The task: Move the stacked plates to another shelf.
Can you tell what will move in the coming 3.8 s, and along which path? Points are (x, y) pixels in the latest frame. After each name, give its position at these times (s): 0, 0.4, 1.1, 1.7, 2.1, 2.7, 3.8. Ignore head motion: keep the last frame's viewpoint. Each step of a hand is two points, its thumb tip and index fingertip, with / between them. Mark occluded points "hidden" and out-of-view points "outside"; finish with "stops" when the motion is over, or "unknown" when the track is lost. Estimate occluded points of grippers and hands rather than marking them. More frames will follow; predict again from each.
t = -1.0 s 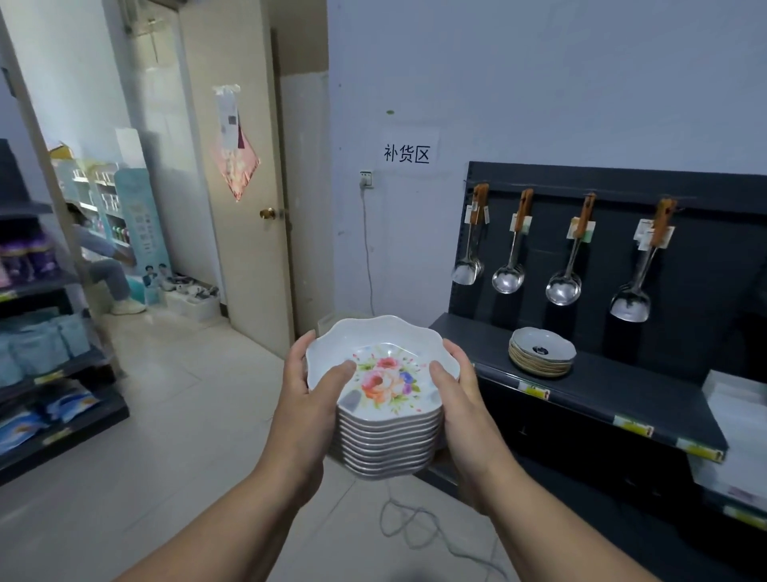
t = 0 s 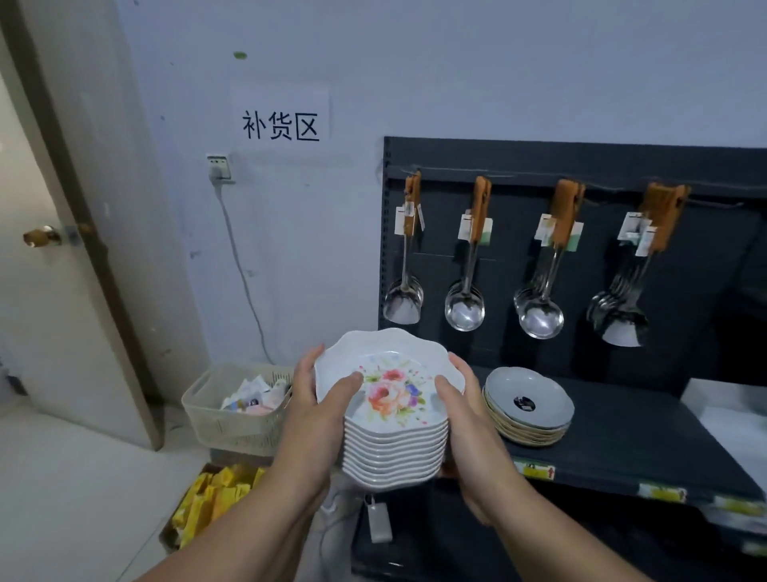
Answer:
stack of white floral plates: (389, 406) (405, 348) (445, 345) (429, 365) (428, 374) stops
left hand: (357, 371)/(331, 339) (379, 320)/(362, 299) (426, 331)/(412, 315) (413, 356)/(402, 340) (413, 365)/(402, 350) stops
right hand: (435, 377)/(438, 350) (441, 328)/(446, 311) (470, 334)/(474, 320) (451, 359)/(452, 345) (449, 366)/(451, 354) (446, 380)/(452, 367) (452, 373)/(459, 370)

